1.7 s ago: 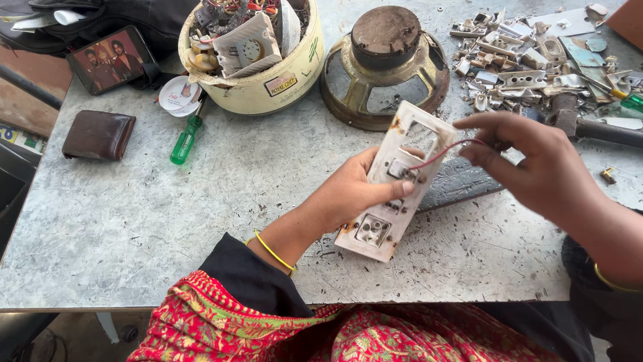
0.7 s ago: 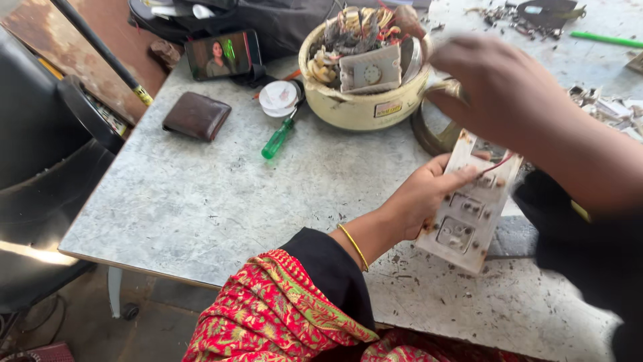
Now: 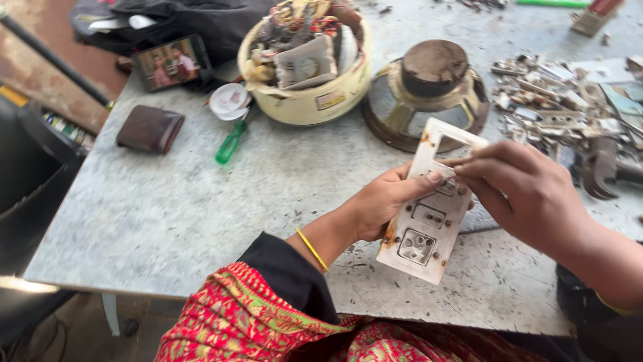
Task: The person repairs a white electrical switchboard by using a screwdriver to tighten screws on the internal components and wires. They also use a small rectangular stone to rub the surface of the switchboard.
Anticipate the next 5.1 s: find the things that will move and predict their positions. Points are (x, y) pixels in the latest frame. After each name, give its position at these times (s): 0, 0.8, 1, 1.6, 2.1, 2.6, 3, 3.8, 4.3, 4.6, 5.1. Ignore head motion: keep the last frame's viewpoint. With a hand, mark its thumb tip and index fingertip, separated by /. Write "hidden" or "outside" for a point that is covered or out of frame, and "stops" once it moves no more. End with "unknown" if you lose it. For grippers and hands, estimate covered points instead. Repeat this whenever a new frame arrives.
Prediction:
white electrical switchboard: (432, 201) (423, 200) (419, 199) (425, 197) (427, 198) (425, 198) (432, 199) (429, 200) (426, 201) (427, 208) (428, 209)
red wire: (457, 166) (453, 147) (453, 143) (446, 189) hidden hidden hidden hidden hidden hidden hidden
left hand: (435, 174)/(454, 171) (417, 158)/(452, 158) (419, 160)/(445, 168) (426, 165)/(458, 178) (428, 166)/(464, 180) (434, 171)/(468, 182) (438, 176)/(466, 192) (435, 172)/(471, 187) (431, 170)/(462, 182) (433, 170)/(462, 199) (436, 174)/(469, 190)
right hand: (468, 185)/(464, 174) (435, 213)/(416, 196) (434, 222)/(416, 203) (462, 199)/(454, 178) (446, 210)/(448, 190) (456, 201)/(449, 183) (466, 217)/(447, 199) (452, 213)/(445, 193) (459, 206)/(455, 187) (460, 210)/(451, 188) (452, 232)/(443, 209)

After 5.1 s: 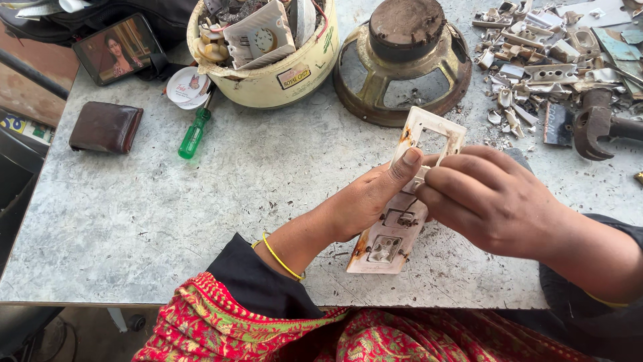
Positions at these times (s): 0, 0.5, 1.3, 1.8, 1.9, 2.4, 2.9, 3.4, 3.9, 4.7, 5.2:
white electrical switchboard: (405, 191) (407, 188) (403, 190) (402, 200) (404, 204) (391, 176) (396, 179) (406, 188) (413, 186) (394, 200) (403, 191)
red wire: hidden (446, 142) (445, 148) (439, 143) (438, 142) (433, 137) (439, 134) (439, 148) (438, 163) (447, 161) (503, 163)
left hand: (409, 154)/(449, 165) (404, 153)/(439, 144) (404, 150)/(442, 155) (419, 172)/(447, 170) (421, 178)/(447, 173) (398, 152)/(423, 147) (410, 170)/(428, 138) (418, 197)/(442, 144) (417, 161)/(451, 175) (415, 165)/(444, 184) (425, 175)/(454, 180)
right hand: (431, 214)/(420, 191) (426, 192)/(427, 176) (433, 200)/(422, 182) (440, 220)/(423, 194) (434, 225)/(426, 196) (437, 214)/(437, 196) (429, 212)/(417, 189) (444, 185)/(429, 162) (459, 170)/(464, 158) (467, 167)/(466, 160) (501, 196)/(497, 183)

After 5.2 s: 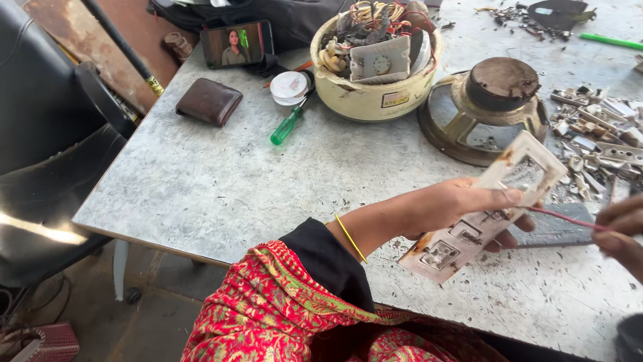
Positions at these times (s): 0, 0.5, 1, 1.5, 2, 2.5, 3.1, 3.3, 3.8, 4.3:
white electrical switchboard: (482, 209) (542, 262) (551, 267) (535, 288) (435, 175) (428, 174) (445, 182) (458, 185) (489, 226) (499, 233)
red wire: (563, 216) (547, 250) (533, 283) (519, 313) hidden hidden (423, 25) stops
left hand: (513, 197)/(532, 211) (533, 282)/(544, 257) (525, 286)/(557, 243) (482, 291)/(495, 284) (445, 136)/(472, 150) (420, 124)/(457, 140) (438, 130)/(465, 155) (457, 137)/(474, 163) (502, 178)/(507, 179) (480, 215)/(501, 203)
right hand: (563, 241)/(560, 230) (561, 308)/(543, 286) (544, 306)/(535, 276) (542, 327)/(537, 302) (586, 179)/(584, 168) (437, 36)/outside (525, 217)/(528, 180) (525, 220)/(537, 175) (550, 202)/(541, 172) (564, 195)/(548, 179)

